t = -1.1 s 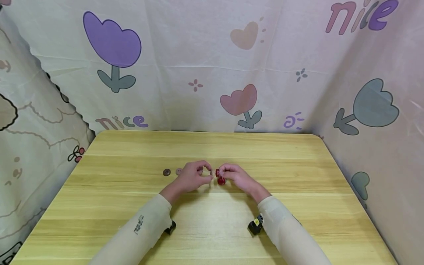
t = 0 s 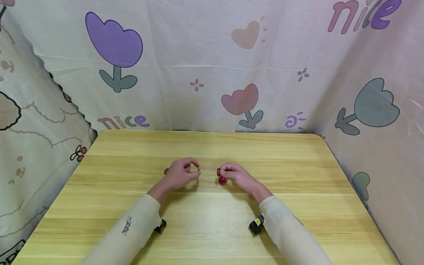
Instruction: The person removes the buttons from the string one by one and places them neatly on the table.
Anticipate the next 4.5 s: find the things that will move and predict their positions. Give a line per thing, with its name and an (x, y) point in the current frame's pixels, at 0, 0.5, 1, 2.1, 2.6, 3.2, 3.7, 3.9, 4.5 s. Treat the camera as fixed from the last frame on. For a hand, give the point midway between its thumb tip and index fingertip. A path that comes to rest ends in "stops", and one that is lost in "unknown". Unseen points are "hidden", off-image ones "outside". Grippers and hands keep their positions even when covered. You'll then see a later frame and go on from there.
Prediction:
pale pink button: (199, 169) (192, 167) (186, 166) (174, 165) (163, 166) (156, 171) stops
left hand: (195, 172) (187, 170) (181, 169) (170, 167) (157, 169) (149, 175) stops

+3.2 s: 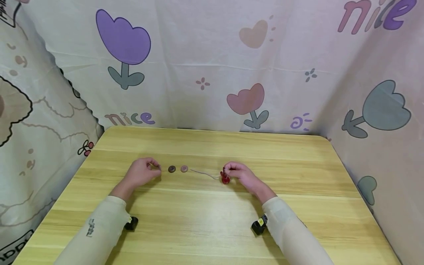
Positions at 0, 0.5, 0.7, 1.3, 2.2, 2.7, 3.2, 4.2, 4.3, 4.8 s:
thin beige string: (207, 174) (208, 174) (208, 174) (208, 174) (207, 174) (208, 174) (208, 174) (214, 175) (216, 175) (220, 175)
left hand: (153, 171) (153, 171) (153, 171) (153, 171) (164, 164) (180, 164) (193, 167) (212, 178) (213, 179) (217, 180)

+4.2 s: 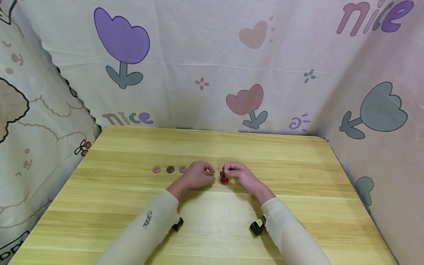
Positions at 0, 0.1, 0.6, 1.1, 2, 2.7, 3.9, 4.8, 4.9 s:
bright red button: (221, 174) (221, 174) (221, 174) (218, 174) (215, 170) (214, 171) (204, 168) (195, 166) (194, 165)
left hand: (211, 178) (212, 179) (216, 181) (212, 177) (209, 172) (210, 174) (199, 171) (190, 169) (188, 169)

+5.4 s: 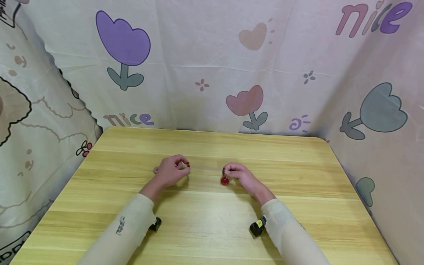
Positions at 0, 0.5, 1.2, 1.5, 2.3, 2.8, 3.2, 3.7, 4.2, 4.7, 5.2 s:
bright red button: (189, 165) (185, 164) (178, 165) (178, 169) (180, 178) (183, 180) (183, 181) (183, 181) hidden hidden hidden
thin beige string: (207, 168) (205, 168) (208, 177) (207, 177) (207, 177) (207, 177) (207, 176) (207, 177) (207, 176) (208, 177) (213, 179)
left hand: (183, 168) (179, 168) (175, 169) (172, 174) (174, 183) (174, 184) (178, 184) (178, 184) (185, 178) (196, 178) (205, 180)

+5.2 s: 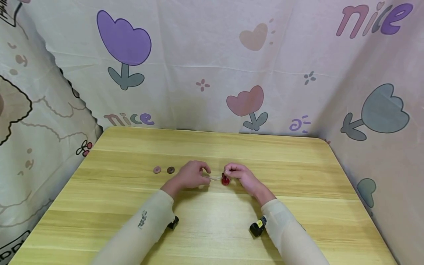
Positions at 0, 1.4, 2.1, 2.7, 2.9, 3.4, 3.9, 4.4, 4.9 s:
dark maroon button: (223, 176) (220, 176) (215, 172) (215, 172) (215, 171) (212, 172) (207, 170) (201, 170) (198, 169)
thin beige string: (213, 179) (217, 174) (218, 172) (218, 171) (218, 171) (217, 171) (215, 170) (212, 170) (211, 170)
left hand: (205, 180) (210, 179) (206, 173) (211, 175) (211, 174) (209, 175) (204, 174) (197, 172) (194, 172)

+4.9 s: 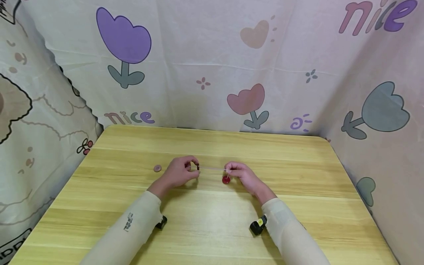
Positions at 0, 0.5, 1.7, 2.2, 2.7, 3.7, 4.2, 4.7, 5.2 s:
dark maroon button: (198, 168) (194, 167) (185, 166) (180, 167) (173, 170) (166, 178) stops
thin beige string: (211, 169) (210, 168) (207, 168) (205, 168) (209, 178) stops
left hand: (194, 171) (189, 170) (180, 169) (176, 171) (168, 174) (161, 182) (161, 183) (163, 183) (167, 179)

